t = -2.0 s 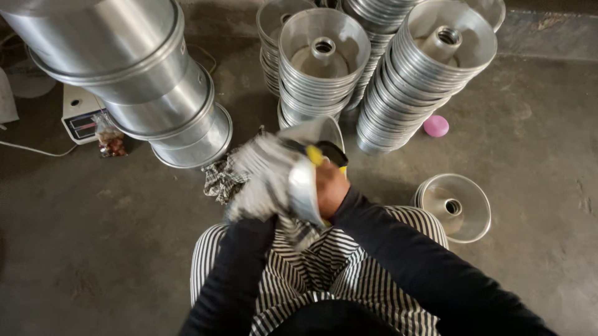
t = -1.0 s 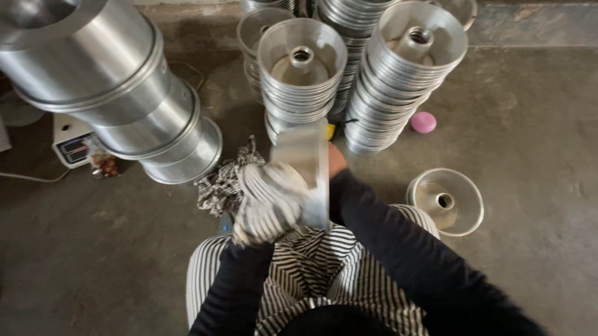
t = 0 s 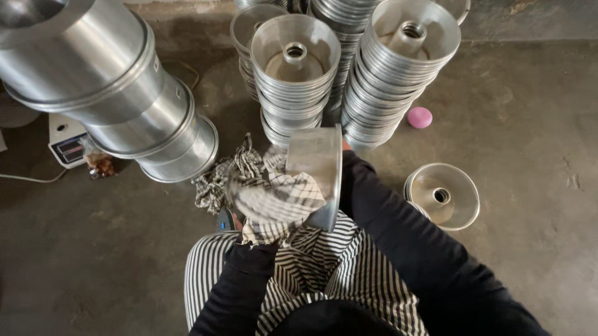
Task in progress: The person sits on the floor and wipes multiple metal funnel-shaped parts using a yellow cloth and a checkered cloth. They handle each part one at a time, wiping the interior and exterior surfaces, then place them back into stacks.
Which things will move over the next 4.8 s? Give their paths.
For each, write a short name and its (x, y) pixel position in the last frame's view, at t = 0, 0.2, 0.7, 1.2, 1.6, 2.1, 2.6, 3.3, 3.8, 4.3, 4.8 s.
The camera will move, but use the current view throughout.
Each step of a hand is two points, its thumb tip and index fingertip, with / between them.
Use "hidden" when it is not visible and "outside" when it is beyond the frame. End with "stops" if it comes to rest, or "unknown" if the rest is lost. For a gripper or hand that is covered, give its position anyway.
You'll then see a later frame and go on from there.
aluminium tube cake pan: (313, 174) (297, 170) (301, 169) (370, 157) (450, 175) (414, 175) stops
aluminium tube cake pan: (295, 53) (295, 53) (295, 53) (295, 53) (295, 53) (295, 53) (295, 53) (282, 50) (282, 52) (290, 49) (292, 33)
yellow and grey cloth: (323, 160) (322, 165) (324, 162) (392, 170) (441, 201) (472, 218) (327, 128) (331, 110) (334, 117) (316, 131) (313, 117)
black and white checkered cloth: hidden hidden hidden hidden hidden (344, 174) (249, 121) (261, 125) (262, 130) (253, 147) (222, 104)
right hand: (299, 155)/(296, 143) (285, 180)/(281, 169) (287, 179)/(288, 176) (408, 151)/(406, 150) (473, 195)/(475, 204) (503, 199)/(506, 206) (338, 79)/(347, 70) (326, 59)/(344, 53) (308, 74)/(309, 53) (278, 90)/(288, 87) (280, 69)/(290, 68)

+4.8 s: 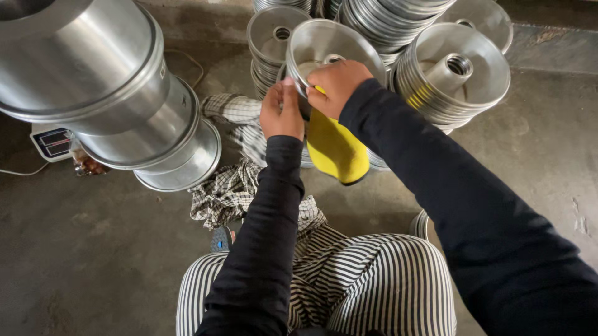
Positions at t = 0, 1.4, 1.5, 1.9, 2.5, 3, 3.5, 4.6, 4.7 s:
aluminium tube cake pan: (335, 63) (327, 27) (330, 32) (338, 45) (351, 29) (317, 57) (295, 77) (367, 37) (366, 39)
aluminium tube cake pan: hidden (289, 87) (301, 84) (382, 88) stops
yellow and grey cloth: (336, 147) (356, 137) (356, 132) (354, 125) (357, 110) (347, 154) (365, 146) (425, 215) (413, 216)
black and white checkered cloth: (235, 119) (302, 158) (308, 152) (278, 168) (258, 147) (270, 135) (252, 142) (323, 78) (324, 81)
left hand: (288, 85)/(286, 87) (240, 63)/(266, 45) (250, 50)/(274, 44) (273, 116)/(245, 119) (197, 141)/(221, 117) (271, 116)/(281, 97) (290, 103)/(291, 88) (329, 55)/(324, 36) (328, 55)/(320, 36)
right hand: (307, 92)/(317, 91) (351, 77)/(366, 66) (347, 75)/(360, 62) (350, 75)/(360, 67) (373, 58)/(383, 49) (338, 105)/(351, 94) (410, 48)/(393, 58) (451, 228)/(431, 207) (432, 226)/(412, 208)

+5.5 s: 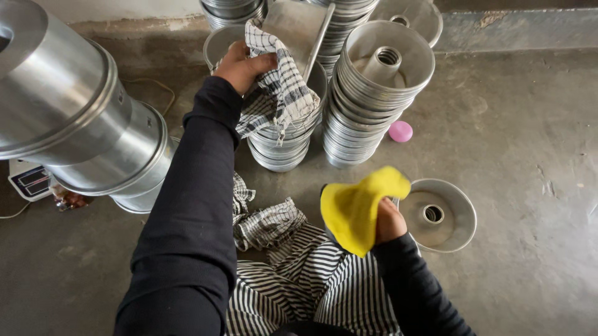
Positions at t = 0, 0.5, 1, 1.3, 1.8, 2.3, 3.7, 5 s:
aluminium tube cake pan: (297, 39) (297, 41) (273, 51) (258, 108) (298, 174) (297, 181) (305, 187) (262, 192)
yellow and grey cloth: (360, 209) (382, 208) (465, 167) (295, 133) (309, 184) (321, 230) hidden hidden
black and white checkered cloth: (278, 86) (277, 87) (245, 97) (231, 178) (269, 221) (263, 211) (272, 221) (207, 213)
left hand: (273, 60)/(263, 48) (271, 60)/(260, 46) (243, 62)/(248, 57) (229, 121)/(241, 115) (263, 184)/(269, 172) (263, 177)/(275, 170) (273, 193)/(284, 187) (227, 175)/(253, 172)
right hand: (371, 198)/(360, 193) (399, 203)/(409, 188) (385, 123)/(387, 107) (274, 149)/(267, 132) (266, 164)/(259, 139) (263, 164)/(255, 143) unknown

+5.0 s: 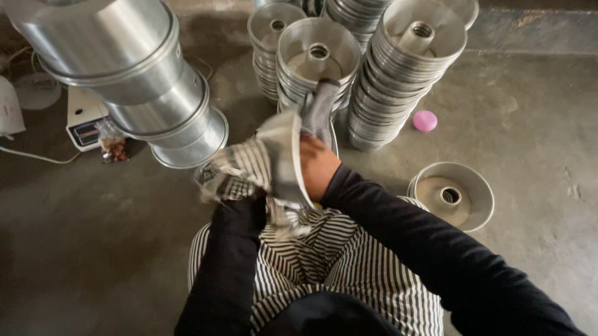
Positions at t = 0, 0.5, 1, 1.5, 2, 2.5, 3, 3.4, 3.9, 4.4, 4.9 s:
aluminium tube cake pan: (292, 161) (293, 172) (293, 174) (292, 174) (289, 178) (283, 180) (288, 182) (283, 176) (290, 178) (284, 171) (290, 149)
yellow and grey cloth: hidden hidden hidden hidden hidden hidden hidden hidden (329, 175) (322, 144) (315, 177)
black and white checkered cloth: (241, 174) (242, 189) (249, 197) (251, 203) (253, 205) (249, 216) (277, 235) (285, 226) (290, 242) (286, 232) (286, 212)
left hand: (263, 140)/(285, 142) (264, 151)/(286, 154) (269, 160)/(292, 164) (271, 160)/(288, 163) (278, 173)/(293, 171) (265, 180)/(292, 189) (268, 176)/(286, 167) (265, 173)/(286, 166) (267, 189)/(280, 174) (264, 166)/(283, 165) (276, 166)/(278, 153)

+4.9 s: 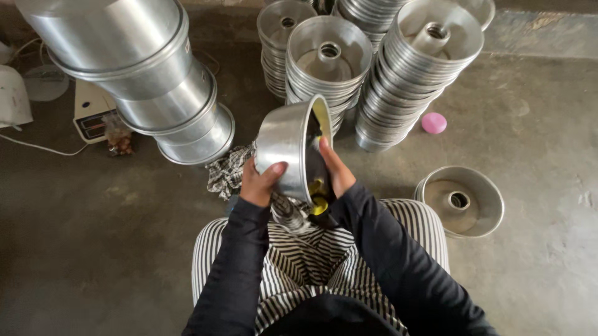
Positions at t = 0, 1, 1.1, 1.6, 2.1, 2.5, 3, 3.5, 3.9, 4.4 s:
aluminium tube cake pan: (294, 151) (474, 173) (468, 186) (476, 173) stops
aluminium tube cake pan: (329, 52) (329, 52) (329, 52) (329, 52) (322, 60) (317, 57) (313, 46) (318, 34) (306, 24) (294, 25)
yellow and grey cloth: (318, 177) (456, 196) (454, 208) (457, 169) (363, 97) (353, 108) (336, 50) (325, 25) (334, 0) (315, 37)
black and white checkered cloth: (288, 213) (386, 201) (382, 200) (300, 155) (278, 110) (276, 114) (287, 106) (299, 106) (286, 96) (294, 103)
left hand: (279, 167)/(281, 153) (397, 160)/(397, 166) (391, 159)/(386, 165) (292, 120)/(292, 117) (285, 69)/(277, 64) (272, 63)/(267, 60) (284, 51)/(271, 51) (271, 51)/(285, 52) (271, 78)/(264, 58) (281, 85)/(281, 69)
right hand: (323, 144)/(301, 144) (433, 210)/(438, 209) (436, 219)/(442, 220) (439, 172)/(446, 163) (347, 81)/(367, 68) (347, 78)/(364, 70) (319, 87)/(329, 68) (325, 52)/(333, 33) (329, 12)/outside (304, 57)/(312, 52)

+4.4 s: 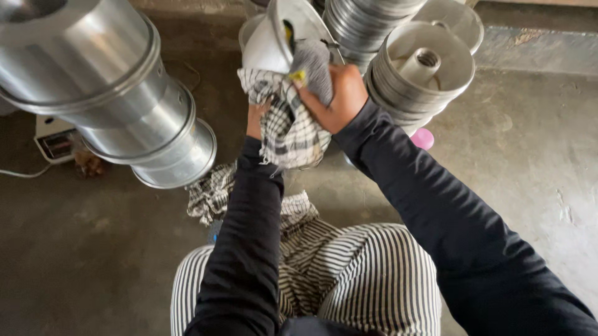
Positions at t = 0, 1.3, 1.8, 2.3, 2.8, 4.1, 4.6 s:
aluminium tube cake pan: (290, 49) (301, 73) (293, 100) (293, 116) (290, 133) (295, 125) (300, 131)
yellow and grey cloth: (312, 67) (303, 87) (357, 65) (315, 92) (312, 106) (324, 101) (323, 102)
black and white checkered cloth: (288, 121) (273, 134) (262, 161) (277, 179) (271, 194) (288, 188) (278, 199)
left hand: (275, 103)/(275, 86) (266, 107)/(244, 90) (269, 140)/(248, 122) (285, 168)/(265, 148) (281, 185)/(262, 166) (297, 177)/(285, 156) (294, 194)/(282, 173)
right hand: (300, 88)/(308, 81) (305, 128)/(311, 94) (375, 45)/(371, 39) (298, 129)/(310, 116) (295, 141)/(301, 122) (304, 136)/(321, 113) (308, 151)/(311, 127)

